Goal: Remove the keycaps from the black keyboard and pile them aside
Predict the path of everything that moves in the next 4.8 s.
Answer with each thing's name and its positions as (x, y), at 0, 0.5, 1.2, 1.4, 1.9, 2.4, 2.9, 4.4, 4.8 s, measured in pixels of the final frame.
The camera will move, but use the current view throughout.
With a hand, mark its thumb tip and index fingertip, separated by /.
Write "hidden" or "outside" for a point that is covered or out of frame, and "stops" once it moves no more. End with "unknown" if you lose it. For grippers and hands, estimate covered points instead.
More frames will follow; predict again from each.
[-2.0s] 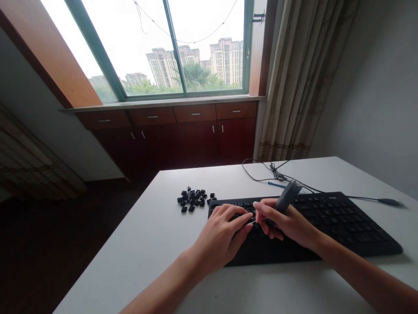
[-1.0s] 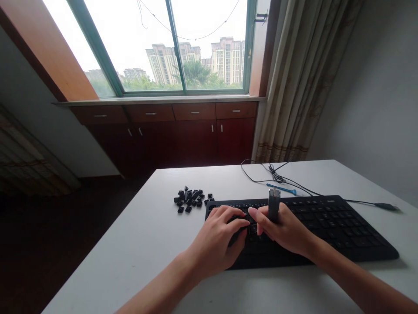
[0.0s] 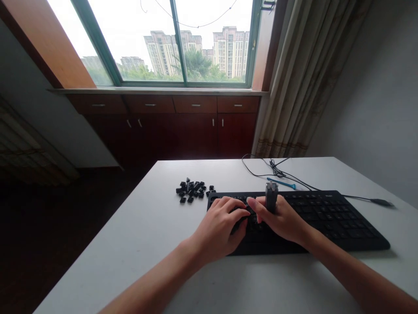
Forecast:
dark gray keycap puller: (271, 199) (252, 188) (269, 192) (269, 190) (267, 197) (270, 198) (272, 198) (269, 194) (274, 193)
left hand: (245, 222)/(254, 217) (245, 221)/(252, 216) (247, 225)/(253, 217) (248, 227)/(254, 218) (259, 224)/(265, 210) (257, 227)/(262, 202) (258, 226)/(262, 202) (258, 232)/(264, 214) (250, 230)/(256, 215)
right hand: (249, 204)/(261, 224) (239, 195)/(251, 212) (245, 198)/(254, 218) (246, 195)/(254, 221) (245, 200)/(256, 222) (249, 198)/(256, 221) (250, 198)/(256, 221) (248, 200)/(258, 222) (251, 196)/(264, 224)

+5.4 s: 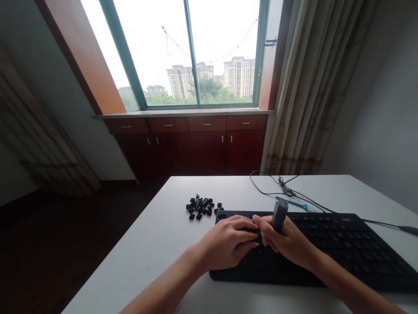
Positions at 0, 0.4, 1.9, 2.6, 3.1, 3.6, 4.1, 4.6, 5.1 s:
dark gray keycap puller: (279, 216) (279, 217) (275, 218) (270, 214) (272, 217) (268, 218) (278, 213) (290, 213) (290, 216)
left hand: (258, 244)/(264, 243) (257, 245)/(264, 243) (256, 245)/(263, 241) (255, 246)/(264, 237) (259, 246)/(266, 238) (265, 247)/(270, 217) (262, 242)/(268, 216) (249, 252)/(246, 243) (214, 198)/(216, 195)
right hand: (256, 219)/(266, 244) (255, 216)/(266, 239) (254, 222)/(267, 244) (252, 216)/(263, 237) (249, 222)/(261, 238) (250, 219)/(256, 235) (255, 213)/(263, 233) (264, 205)/(266, 226) (263, 206)/(265, 225)

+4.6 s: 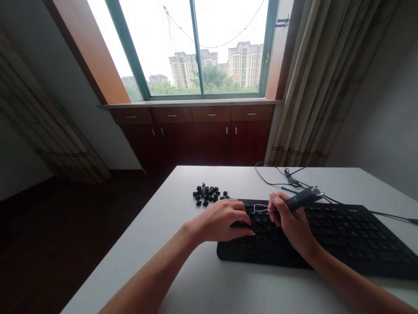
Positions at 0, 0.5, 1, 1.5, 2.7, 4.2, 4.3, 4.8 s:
dark gray keycap puller: (297, 201) (298, 205) (296, 205) (295, 206) (300, 193) (284, 202) (285, 199) (280, 201)
left hand: (255, 236)/(251, 228) (220, 186)/(222, 183) (220, 192)/(224, 193) (225, 193)/(232, 189) (261, 278)/(262, 199) (259, 221)/(263, 217) stops
right hand: (271, 193)/(272, 213) (270, 194)/(271, 212) (267, 195)/(270, 214) (267, 195)/(269, 214) (273, 189)/(277, 209) (262, 202)/(271, 222) stops

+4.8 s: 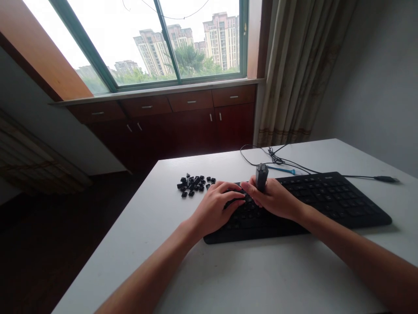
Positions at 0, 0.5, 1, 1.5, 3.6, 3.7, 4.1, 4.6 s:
dark gray keycap puller: (261, 180) (246, 172) (248, 176) (255, 173) (247, 185) (257, 178) (249, 180) (258, 172)
left hand: (242, 202)/(248, 198) (242, 202)/(248, 199) (247, 207)/(249, 197) (243, 205)/(248, 206) (254, 211)/(263, 193) unknown
right hand: (243, 186)/(255, 200) (234, 179)/(247, 194) (237, 181)/(247, 198) (234, 187)/(245, 203) (236, 193)/(247, 210) (239, 189)/(250, 208) (238, 190)/(249, 208) (243, 178)/(245, 192)

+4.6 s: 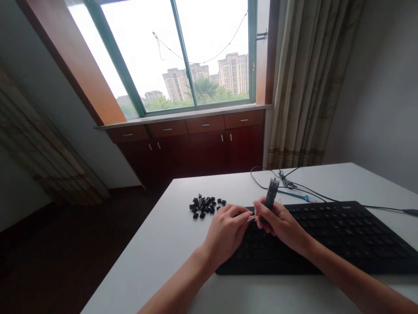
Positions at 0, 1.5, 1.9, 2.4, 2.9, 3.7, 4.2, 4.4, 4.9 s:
dark gray keycap puller: (270, 197) (279, 199) (279, 199) (271, 199) (270, 200) (272, 195) (262, 206) (262, 205) (259, 199)
left hand: (250, 219)/(255, 221) (255, 223)/(254, 221) (255, 223)/(257, 217) (253, 222)/(257, 218) (246, 216)/(249, 207) (257, 230)/(258, 221) (252, 228)/(259, 224) (253, 229)/(259, 227) (256, 231)/(262, 228)
right hand: (255, 203)/(257, 218) (261, 204)/(259, 207) (261, 206)/(259, 210) (258, 205)/(257, 211) (259, 203)/(257, 213) (258, 198)/(268, 219) (252, 213)/(268, 233) (251, 215)/(265, 234) (254, 206)/(260, 228)

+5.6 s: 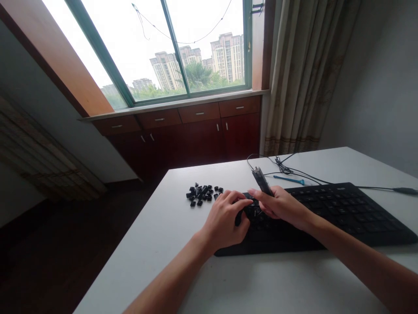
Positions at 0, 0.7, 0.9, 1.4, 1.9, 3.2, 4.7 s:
left hand: (246, 217)/(257, 205) (247, 218)/(256, 214) (258, 226)/(260, 222) (258, 220)/(261, 210) (251, 226)/(257, 212) (258, 214)/(263, 191) (231, 200)/(232, 200)
right hand: (249, 192)/(267, 211) (247, 196)/(263, 217) (249, 193)/(259, 218) (248, 190)/(258, 215) (247, 194)/(260, 216) (240, 188)/(253, 212) (249, 184)/(259, 209)

